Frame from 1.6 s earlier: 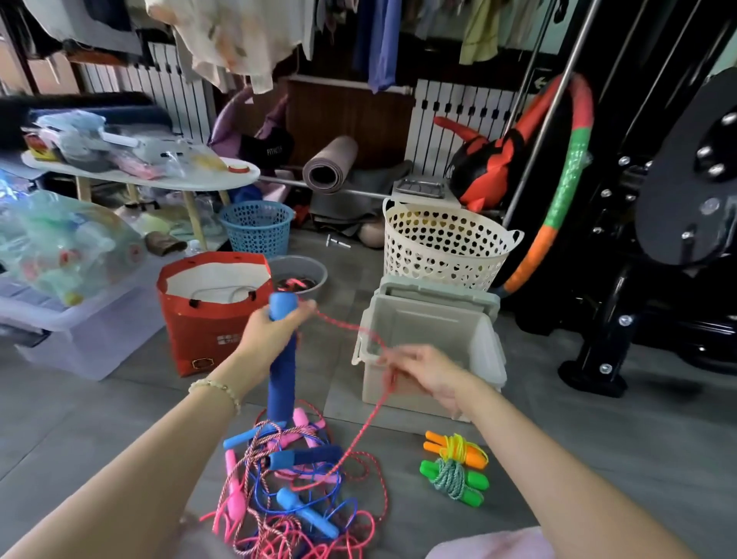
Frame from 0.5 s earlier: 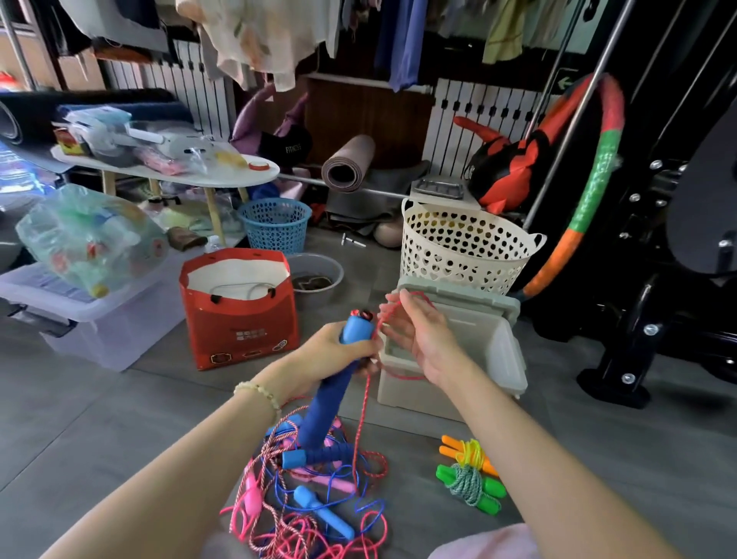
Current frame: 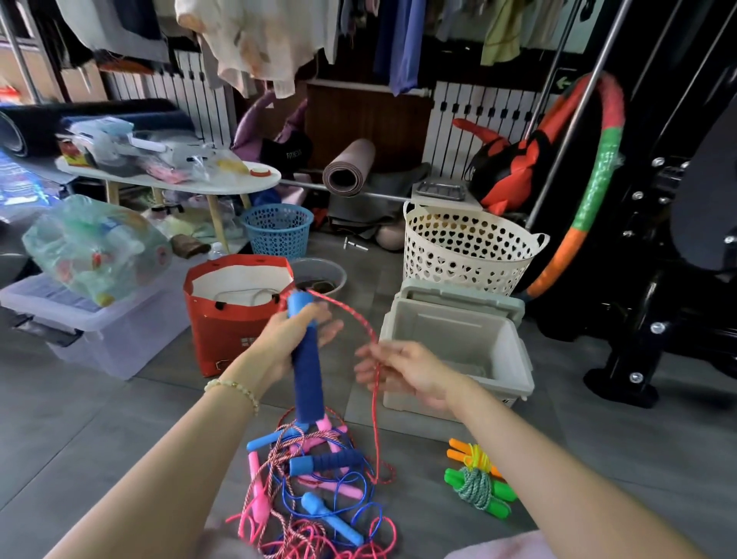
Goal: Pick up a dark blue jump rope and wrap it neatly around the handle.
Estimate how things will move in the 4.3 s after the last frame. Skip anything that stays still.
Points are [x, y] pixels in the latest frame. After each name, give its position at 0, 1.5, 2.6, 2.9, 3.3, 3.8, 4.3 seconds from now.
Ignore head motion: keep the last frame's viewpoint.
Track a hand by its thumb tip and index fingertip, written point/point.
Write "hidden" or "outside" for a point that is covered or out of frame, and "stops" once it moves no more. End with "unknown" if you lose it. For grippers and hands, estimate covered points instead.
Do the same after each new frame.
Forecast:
dark blue-handled jump rope with red cord: [305, 357] [344, 377] [306, 319] [328, 400] [311, 328] [352, 381] [320, 378]
left hand: [326, 305]/[329, 306] [383, 332]/[376, 339] [305, 259]/[310, 261] [382, 363]/[384, 362] [312, 271]/[311, 278] [386, 333]/[382, 337] [363, 328]/[359, 330]
right hand: [369, 348]/[355, 355] [385, 307]/[372, 313] [346, 373]/[338, 392] [391, 294]/[378, 299] [344, 374]/[330, 395] [397, 292]/[379, 293] [388, 315]/[376, 314]

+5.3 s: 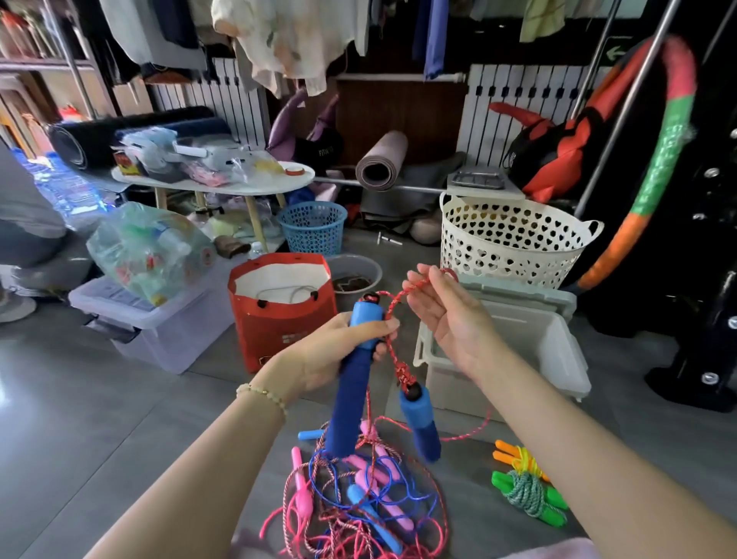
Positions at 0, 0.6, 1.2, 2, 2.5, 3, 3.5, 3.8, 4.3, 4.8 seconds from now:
dark blue-handled jump rope with red cord: [356, 376] [390, 359] [387, 327] [415, 360] [421, 358] [412, 358] [425, 338] [427, 327] [428, 326] [407, 296]
left hand: [398, 325]/[395, 330] [371, 282]/[391, 298] [379, 277]/[394, 284] [440, 353]/[451, 351] [451, 347]/[459, 350] [441, 348]/[451, 350] [448, 339]/[451, 348] [446, 351]/[447, 347] [439, 346]/[441, 348] [429, 301]/[438, 313]
right hand: [430, 269]/[415, 265] [413, 299]/[410, 291] [393, 317]/[383, 325] [410, 320]/[424, 259] [412, 318]/[433, 255] [409, 316]/[414, 283] [419, 290]/[434, 267] [424, 278]/[447, 253] [427, 285]/[448, 254] [454, 276]/[394, 303]

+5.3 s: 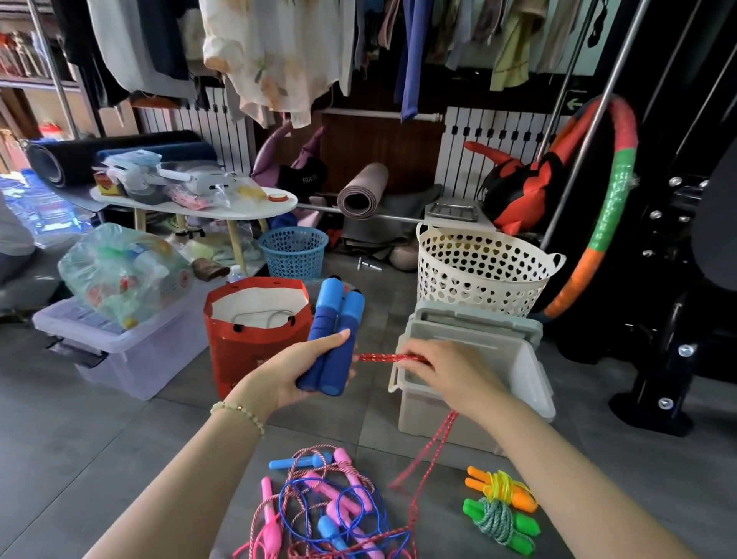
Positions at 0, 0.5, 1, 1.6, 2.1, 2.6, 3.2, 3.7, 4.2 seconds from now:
dark blue-handled jump rope with red cord: [333, 337] [388, 422] [413, 438] [405, 420] [397, 369] [369, 345] [363, 333] [341, 335] [405, 390]
left hand: [351, 333]/[356, 343] [412, 434]/[385, 435] [425, 445]/[378, 428] [413, 393]/[367, 422] [395, 336]/[405, 382] [374, 323]/[382, 347] [363, 305]/[373, 327] [345, 310]/[350, 331] [412, 364]/[413, 373]
right hand: [397, 357]/[400, 363] [387, 378]/[402, 384] [402, 406]/[415, 402] [461, 334]/[394, 374] [396, 359]/[396, 352] [389, 348]/[385, 368] [394, 360]/[382, 372] [395, 372]/[397, 370] [429, 354]/[448, 373]

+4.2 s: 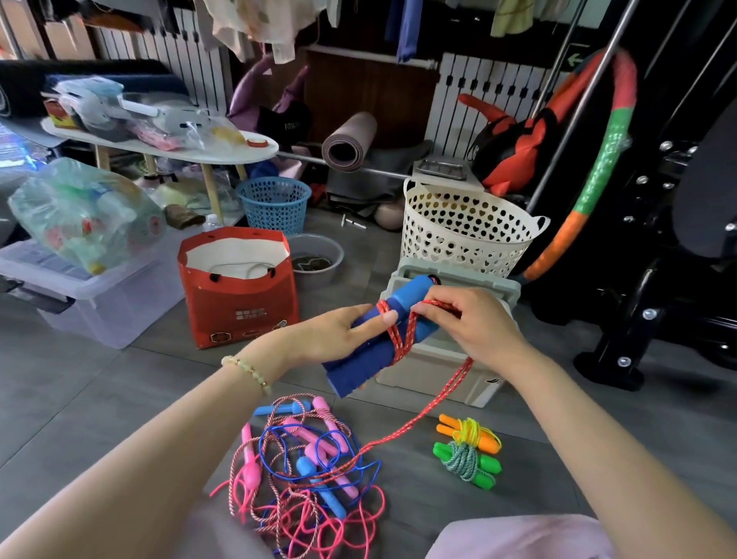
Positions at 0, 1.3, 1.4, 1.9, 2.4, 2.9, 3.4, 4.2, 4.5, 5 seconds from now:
dark blue-handled jump rope with red cord: [386, 337] [383, 322] [369, 307] [349, 279] [308, 271] [372, 320] [367, 363] [360, 351] [379, 375] [387, 344]
left hand: [394, 310]/[395, 322] [394, 294]/[385, 329] [374, 283]/[375, 313] [348, 255]/[360, 269] [307, 243]/[314, 262] [368, 279]/[373, 312] [385, 365]/[376, 359] [378, 365]/[361, 345] [397, 380]/[363, 364] [398, 341]/[381, 342]
right hand: [412, 302]/[430, 321] [451, 273]/[390, 291] [396, 301]/[385, 314] [364, 305]/[354, 313] [366, 314]/[367, 319] [379, 300]/[388, 322] [380, 347]/[369, 338] [378, 311]/[378, 316] [372, 335]/[380, 330] [439, 262]/[374, 297]

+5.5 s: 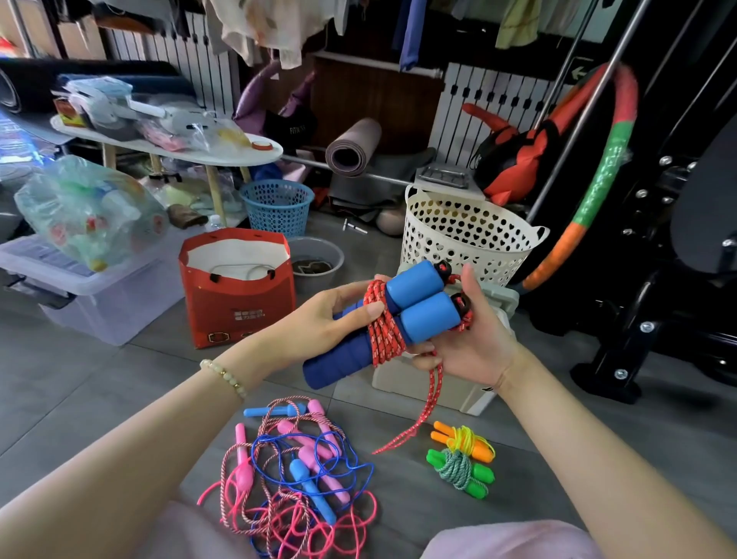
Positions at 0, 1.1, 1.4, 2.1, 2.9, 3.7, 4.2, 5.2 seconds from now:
dark blue-handled jump rope with red cord: [383, 326] [331, 286] [350, 312] [371, 379] [361, 366] [365, 338] [371, 319] [352, 314]
left hand: [388, 305]/[393, 286] [330, 262]/[310, 269] [362, 296]/[343, 287] [388, 384]/[375, 354] [381, 339]/[381, 340] [374, 305]/[384, 309] [372, 279]/[385, 269] [354, 282]/[350, 278]
right hand: [456, 265]/[377, 290] [356, 337]/[347, 358] [375, 293]/[374, 318] [376, 346]/[391, 347] [388, 319]/[369, 324] [452, 253]/[376, 290] [446, 259]/[380, 288] [365, 291]/[371, 326]

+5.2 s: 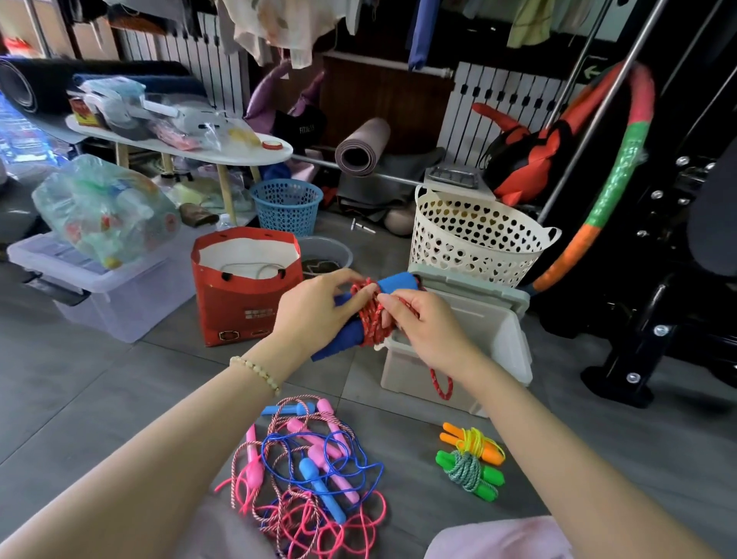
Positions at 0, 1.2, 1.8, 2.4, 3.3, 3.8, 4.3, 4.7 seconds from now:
dark blue-handled jump rope with red cord: [367, 315] [381, 324] [387, 290] [385, 296] [386, 299] [375, 296] [374, 307] [370, 302]
left hand: [369, 282]/[365, 278] [375, 282]/[380, 315] [408, 285]/[401, 273] [380, 265]/[406, 302] [382, 261]/[409, 306] [373, 256]/[396, 294] [388, 267]/[399, 315] [385, 276]/[391, 317]
right hand: [382, 292]/[387, 326] [459, 285]/[395, 288] [418, 256]/[398, 278] [388, 288]/[388, 269] [394, 263]/[380, 254] [381, 283]/[378, 267] [396, 284]/[394, 290] [384, 292]/[375, 292]

